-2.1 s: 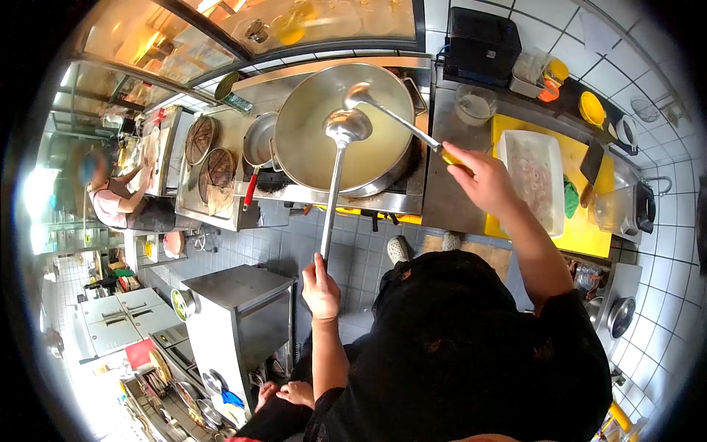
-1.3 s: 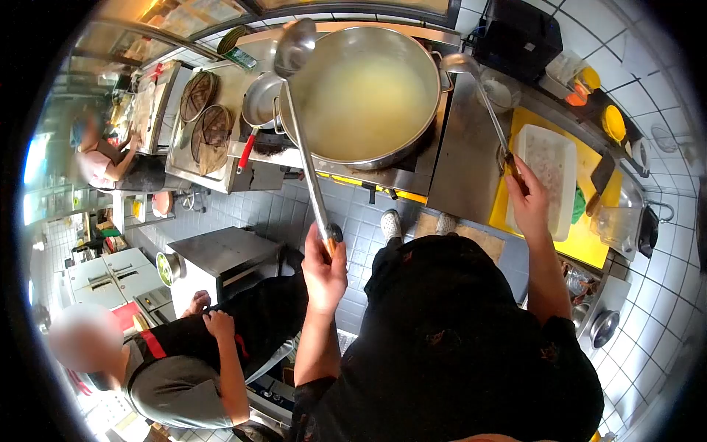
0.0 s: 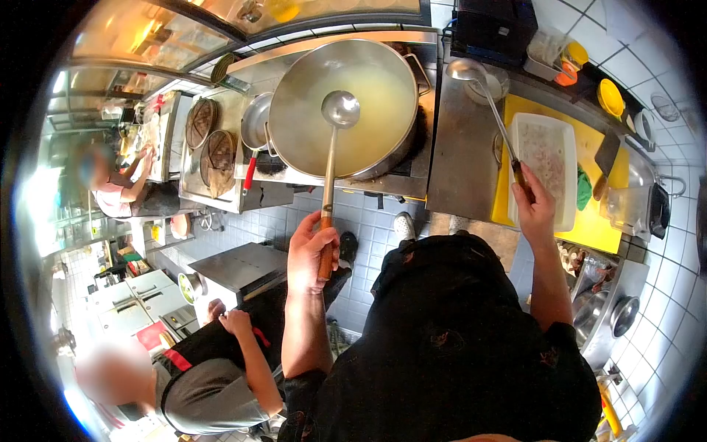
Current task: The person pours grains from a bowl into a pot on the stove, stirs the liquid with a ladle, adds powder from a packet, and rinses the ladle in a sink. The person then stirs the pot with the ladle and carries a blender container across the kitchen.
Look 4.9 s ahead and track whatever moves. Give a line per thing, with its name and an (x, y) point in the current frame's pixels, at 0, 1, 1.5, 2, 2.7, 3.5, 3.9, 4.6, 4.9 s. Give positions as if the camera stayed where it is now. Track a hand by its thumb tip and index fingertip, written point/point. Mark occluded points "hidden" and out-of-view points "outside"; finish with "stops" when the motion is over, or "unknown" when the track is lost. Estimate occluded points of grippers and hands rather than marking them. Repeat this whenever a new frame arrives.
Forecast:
large ladle with wooden handle: (330, 177) (324, 189) (327, 183) (315, 189) (311, 191) (334, 198) (335, 198) (331, 191) (353, 159)
small ladle with yellow handle: (498, 122) (494, 128) (497, 125) (490, 126) (486, 131) (486, 138) (483, 140) (489, 140) (519, 167)
left hand: (333, 229)/(327, 211) (326, 248)/(317, 226) (311, 230)/(318, 218) (301, 238)/(309, 224) (293, 246)/(312, 224) (326, 262)/(329, 234) (330, 262)/(330, 235) (318, 260)/(322, 231) (314, 267)/(323, 229)
right hand: (516, 186)/(522, 164) (513, 193)/(518, 170) (517, 191)/(521, 169) (512, 193)/(517, 171) (507, 198)/(511, 178) (510, 204)/(515, 182) (508, 203)/(513, 181) (512, 205)/(519, 184) (530, 234)/(538, 215)

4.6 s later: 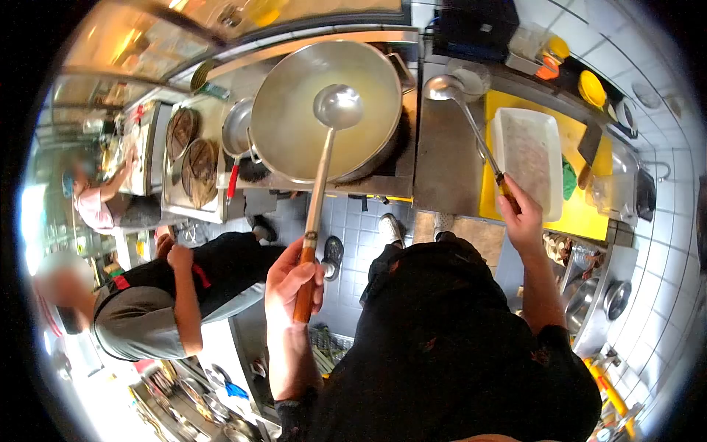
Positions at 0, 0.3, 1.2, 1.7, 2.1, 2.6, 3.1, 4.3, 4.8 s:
large ladle with wooden handle: (319, 193) (342, 158) (675, 173) (545, 110) (304, 163) (299, 134) (275, 157) (306, 143) (280, 193)
small ladle with yellow handle: (475, 135) (512, 161) (563, 237) (565, 199) (539, 117) (576, 20) (637, 80) (566, 129) (567, 140)
left hand: (310, 265)/(312, 235) (308, 272)/(314, 232) (643, 186)/(655, 171) (485, 226)/(498, 183) (318, 255)/(312, 252) (282, 191)/(280, 168) (259, 195)/(260, 193) (301, 170)/(297, 162) (249, 223)/(253, 221)
right hand: (502, 198)/(507, 177) (520, 225)/(527, 206) (546, 284)/(556, 271) (546, 248)/(553, 240) (531, 207)/(536, 188) (561, 157)/(562, 136) (615, 171)/(618, 154) (566, 159)/(573, 150) (575, 174)/(583, 165)

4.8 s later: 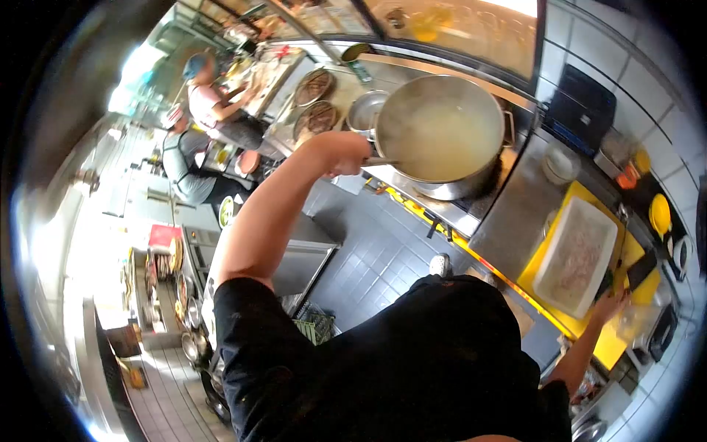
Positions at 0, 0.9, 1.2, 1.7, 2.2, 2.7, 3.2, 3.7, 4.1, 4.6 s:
large ladle with wooden handle: (381, 161) (396, 134) (373, 158) (433, 137) (412, 148) (432, 168) (425, 179) (381, 152) (414, 136) (429, 169)
small ladle with yellow handle: (620, 252) (624, 238) stops
left hand: (349, 167)/(351, 169) (384, 149)/(385, 150) (349, 164)/(347, 164) (412, 151)/(412, 151) (398, 167)/(395, 169) (414, 185)/(411, 190) (394, 189)/(400, 184) (359, 160)/(354, 161) (402, 154)/(399, 154) (403, 180)/(404, 180)
right hand: (614, 288)/(624, 283) (601, 306)/(613, 302) (594, 309)/(606, 308) (598, 311)/(611, 306) (592, 313)/(604, 308) (593, 311)/(605, 307) (593, 309)/(605, 305) (592, 312)/(604, 307) (592, 316)/(604, 310) (591, 319)/(602, 314)

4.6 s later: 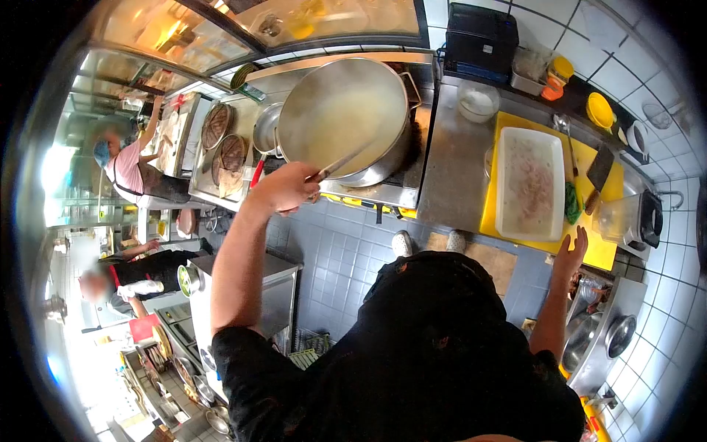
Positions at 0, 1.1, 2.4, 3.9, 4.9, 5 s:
large ladle with wooden handle: (339, 164) (355, 154) (323, 171) (353, 161) (308, 134) (312, 133)
left hand: (318, 186)/(320, 186) (322, 180)/(318, 184) (274, 191)/(274, 192) (322, 204)/(331, 196) (294, 213)/(290, 191) (297, 205)/(293, 179)
right hand: (570, 236)/(579, 227) (570, 235)/(579, 226) (572, 241)/(582, 232) (581, 246)/(590, 237) stops

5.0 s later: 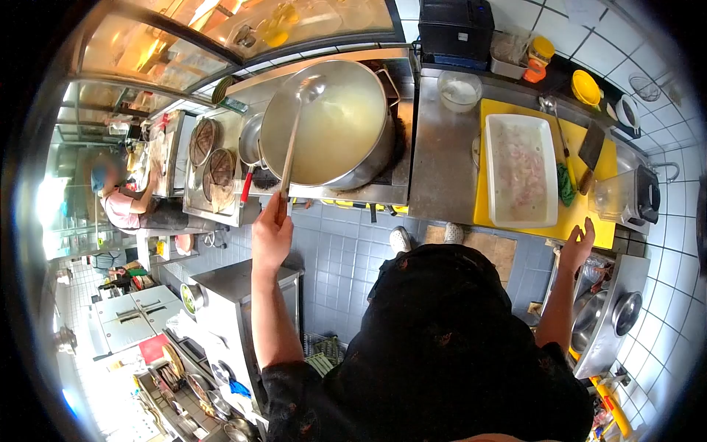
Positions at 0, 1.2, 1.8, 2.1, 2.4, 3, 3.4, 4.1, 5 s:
large ladle with wooden handle: (292, 144) (291, 138) (282, 183) (310, 179) (330, 131) (289, 181) (343, 142) (296, 186) (294, 175)
clear blender container with black lid: (625, 197) (625, 197) (625, 197) (625, 197) (625, 197) (625, 197) (625, 197) (626, 198) (636, 154)
left hand: (284, 217)/(277, 192) (261, 182)/(270, 160) (244, 213)/(255, 202) (267, 204)/(279, 184) (306, 160)/(305, 154) (249, 205)/(249, 203) (299, 172)/(303, 169) (274, 209)/(271, 213) (315, 190)/(315, 184)
right hand: (579, 227)/(587, 218) (575, 228)/(584, 219) (578, 219)/(585, 210) (585, 231)/(593, 222) (586, 238)/(595, 230) (585, 230)/(599, 227) (614, 222)/(630, 234) (619, 212)/(618, 206) (650, 255)/(645, 239)

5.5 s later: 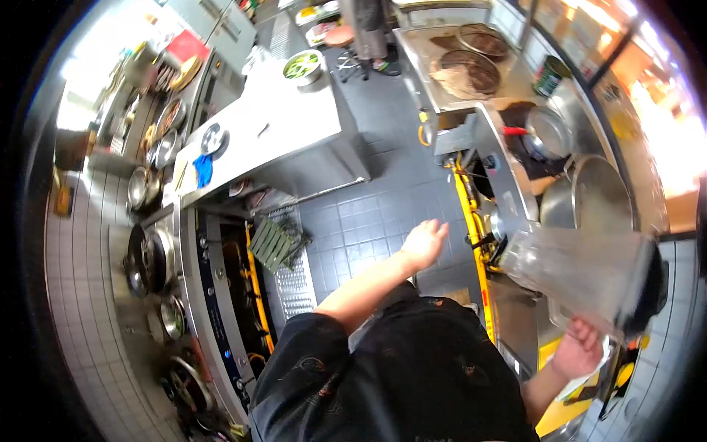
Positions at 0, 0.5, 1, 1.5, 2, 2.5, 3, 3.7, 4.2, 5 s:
large ladle with wooden handle: (598, 228) (571, 198) (571, 198) hidden hidden hidden hidden hidden hidden hidden
clear blender container with black lid: (585, 276) (448, 133) (411, 52) (373, 28) (322, 9) (287, 1) (275, 3) outside outside outside
metal bowl of green vegetables: (304, 67) (304, 67) (304, 67) (304, 67) (296, 62) (269, 70) (258, 50) hidden hidden hidden
left hand: (437, 245)/(444, 225) (354, 271)/(347, 264) (356, 168)/(349, 165) (323, 95)/(322, 100) (302, 71)/(302, 74) (291, 68)/(297, 68) (266, 40)/(269, 40) (241, 38)/(239, 41) (235, 57)/(235, 62) (233, 23)/(233, 26)
right hand: (599, 352)/(586, 360) (465, 157)/(460, 163) (431, 57)/(426, 62) (386, 23)/(386, 27) (333, 0)/(335, 3) outside outside outside outside outside

